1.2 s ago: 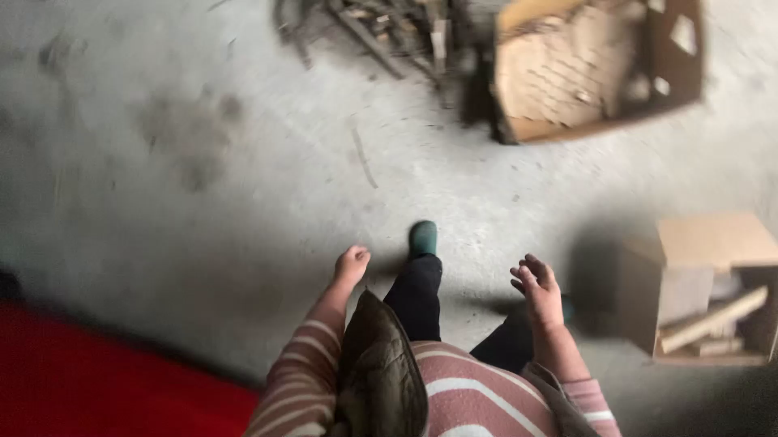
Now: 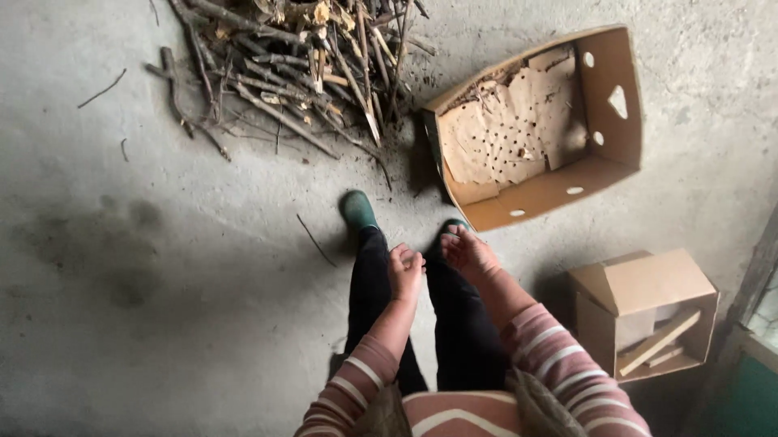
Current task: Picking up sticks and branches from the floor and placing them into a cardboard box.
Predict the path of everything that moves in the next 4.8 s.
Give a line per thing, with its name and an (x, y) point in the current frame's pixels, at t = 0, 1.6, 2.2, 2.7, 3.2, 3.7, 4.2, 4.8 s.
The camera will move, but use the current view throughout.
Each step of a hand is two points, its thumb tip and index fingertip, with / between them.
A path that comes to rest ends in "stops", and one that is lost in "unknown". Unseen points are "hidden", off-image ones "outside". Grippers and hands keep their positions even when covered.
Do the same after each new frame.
large cardboard box with holes: (535, 127) (556, 97) (602, 64) outside stops
thin short twig: (316, 240) (316, 240) (266, 174) (369, 108) outside outside hidden hidden
left hand: (418, 252)/(405, 246) (366, 174)/(361, 183) (279, 170)/(267, 172) (403, 56)/(402, 54) (501, 19)/(491, 18) (624, 47)/(653, 3) (611, 61)/(603, 16) outside
right hand: (459, 225)/(450, 228) (604, 141)/(602, 146) (453, 103)/(448, 111) (435, 98)/(441, 71) (577, 16)/(571, 6) (763, 8)/outside (574, 32)/(573, 36) outside

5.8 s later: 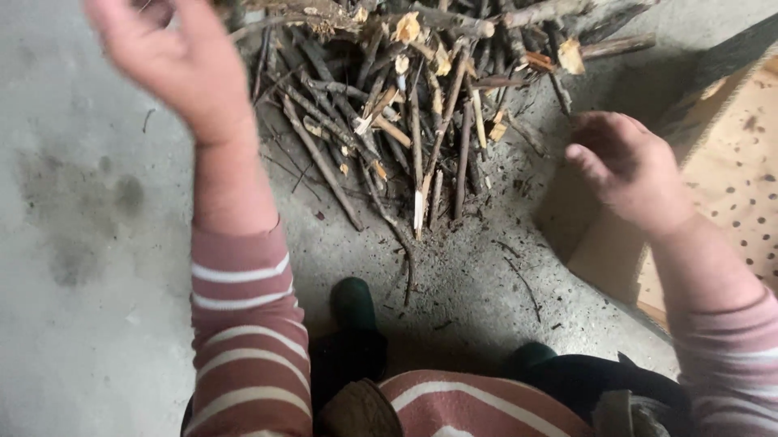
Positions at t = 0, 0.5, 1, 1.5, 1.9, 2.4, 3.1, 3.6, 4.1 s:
thick rough-barked log: (286, 12) (364, 33) (557, 77) (594, 100) (631, 183) outside (747, 186) stops
short gray bent stick: hidden (255, 99) (491, 82) (434, 80) (518, 180) (589, 195) (595, 164) (631, 161) hidden
left hand: outside outside (520, 102)/(502, 80) (455, 73)/(487, 33) (543, 200)/(555, 175) (639, 206)/(646, 187) (614, 186)/(603, 154) (643, 197)/(625, 160) (528, 174)/(526, 181)
right hand: (568, 153)/(578, 123) (503, 178)/(561, 63) (545, 176)/(568, 145) (633, 161)/(674, 104) (694, 154)/(668, 132) outside (676, 194)/(673, 183) (621, 231)/(645, 174) (671, 270)/(683, 264)

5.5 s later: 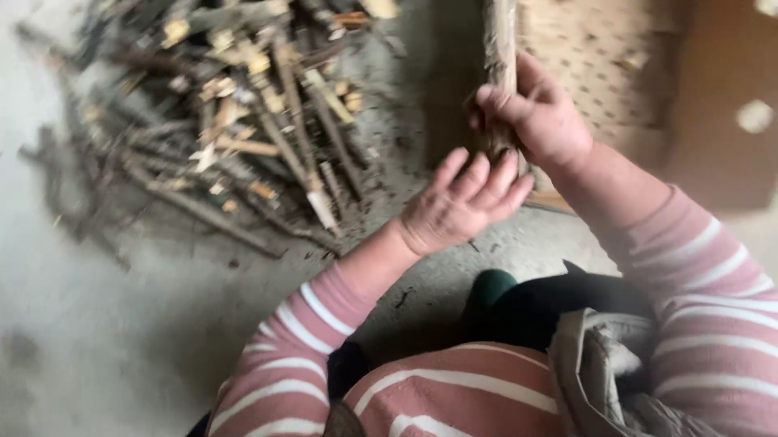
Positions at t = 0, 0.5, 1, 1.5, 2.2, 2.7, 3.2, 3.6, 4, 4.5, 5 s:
thick pale branch: (501, 73) (606, 77) (536, 87) (501, 79) stops
straight stick with white split end: (292, 158) (292, 158) (292, 158) (292, 158) (340, 165) (384, 128) (410, 76) (334, 96) (358, 60) (638, 30) (523, 64)
long knobby brown stick: (295, 109) (295, 109) (295, 109) (295, 109) (362, 163) (435, 117) (511, 77) (513, 22) (407, 93) (619, 61) (534, 68)
left hand: (505, 192)/(529, 176) (416, 145)/(431, 130) (394, 169)/(387, 152) (307, 152)/(288, 157) (374, 140)/(351, 156) (414, 132)/(409, 133) (410, 139)/(396, 146) (350, 86)/(362, 100) (415, 103)/(408, 89) (393, 106)/(396, 99) (395, 139)/(386, 149)
right hand: (481, 92)/(483, 67) (559, 106)/(573, 93) (527, 127)/(539, 114) (565, 43)/(563, 39) (401, 178)/(398, 161) (454, 88)/(445, 90) (484, 102)/(497, 51) (518, 42)/(512, 46) (421, 113)/(408, 102) (606, 46)/outside (535, 129)/(547, 92)

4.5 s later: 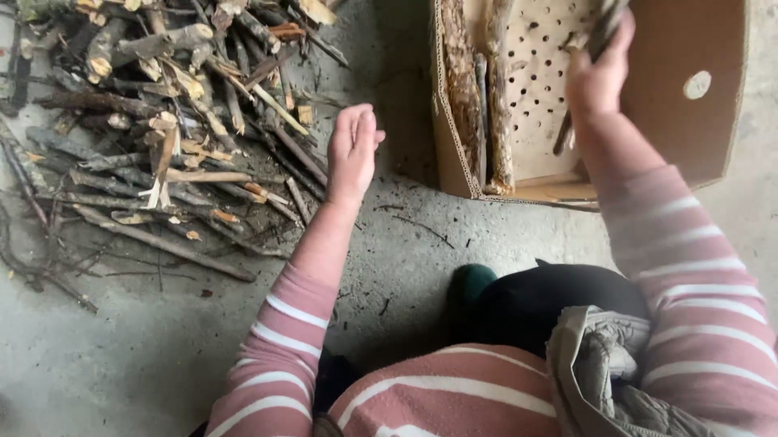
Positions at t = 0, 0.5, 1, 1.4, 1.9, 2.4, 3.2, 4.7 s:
straight stick with white split end: (602, 42) (503, 72) (507, 80) stops
long knobby brown stick: (586, 73) (518, 76) (523, 56) stops
smooth dark gray stick: hidden hidden hidden hidden (217, 100) (120, 151) (360, 92) (552, 59)
tan split stick: (209, 176) (209, 176) (209, 176) (220, 171) (217, 117) (92, 181) (250, 129) (403, 52)
left hand: (369, 117)/(373, 109) (375, 147)/(367, 158) (301, 174)/(297, 168) (254, 182)/(266, 160) (238, 115)/(221, 99) outside (221, 73)/(225, 67) (390, 85)/(389, 71)
right hand: (577, 49)/(613, 4) (514, 131)/(524, 94) (538, 59)/(535, 62) (434, 150)/(419, 138) (402, 155)/(390, 136) (337, 179)/(320, 86) (391, 120)/(396, 120) (427, 132)/(431, 99)

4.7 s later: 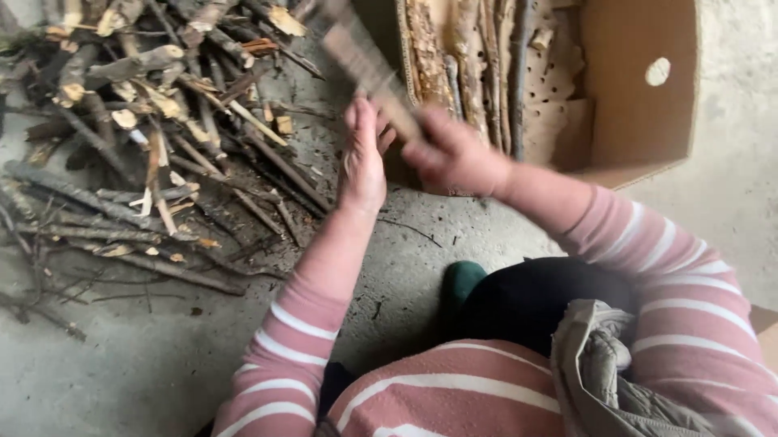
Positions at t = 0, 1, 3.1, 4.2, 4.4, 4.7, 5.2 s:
tan split stick: (371, 73) hidden (531, 55) hidden hidden hidden hidden
thin crooked stick: (249, 271) (249, 271) (435, 41) hidden hidden hidden hidden
bunch of gray lichen-covered sticks: (97, 218) (97, 218) (97, 218) (97, 218) (97, 218) (97, 233) (112, 208)
left hand: (363, 106)/(363, 91) (201, 186)/(193, 193) (413, 118)/(407, 125) (82, 203)/(95, 206) (112, 221)/(124, 233) (139, 196)/(146, 214) (152, 171)/(156, 176)
right hand: (406, 148)/(407, 115) (437, 105)/(417, 94) (420, 73)/(418, 71) unknown

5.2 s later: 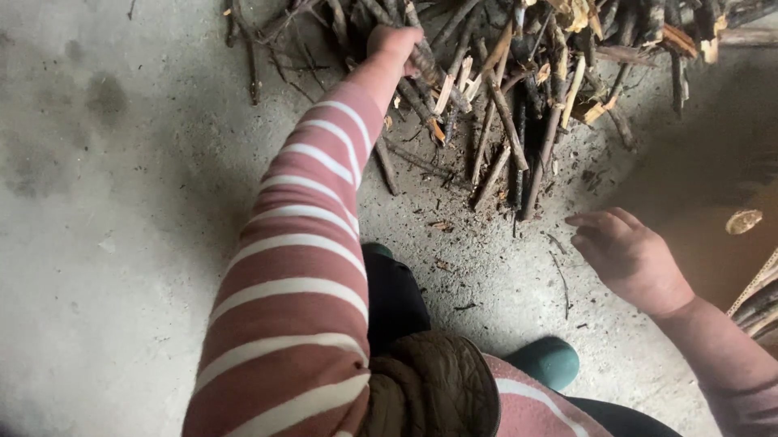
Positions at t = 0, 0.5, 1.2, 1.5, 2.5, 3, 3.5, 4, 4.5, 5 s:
bunch of gray lichen-covered sticks: (407, 51) (419, 57) outside outside hidden hidden hidden hidden outside outside
long gray-brown branch: (379, 152) (379, 152) (379, 152) (379, 152) (379, 152) (374, 116) (394, 139) (578, 149) outside outside
left hand: (420, 38)/(416, 44) (429, 64)/(424, 60) (700, 273)/(731, 183) (775, 327)/outside (484, 66)/(485, 62) (383, 120)/(372, 128) (439, 193)/(433, 187) (478, 237)/(475, 232) (684, 281)/(722, 245) (651, 252)/(660, 230)
right hand: (576, 240)/(570, 222) (564, 241)/(561, 219) (748, 217)/outside outside outside (477, 239)/(478, 205) (439, 236)/(452, 193) (616, 252)/(634, 244) outside outside

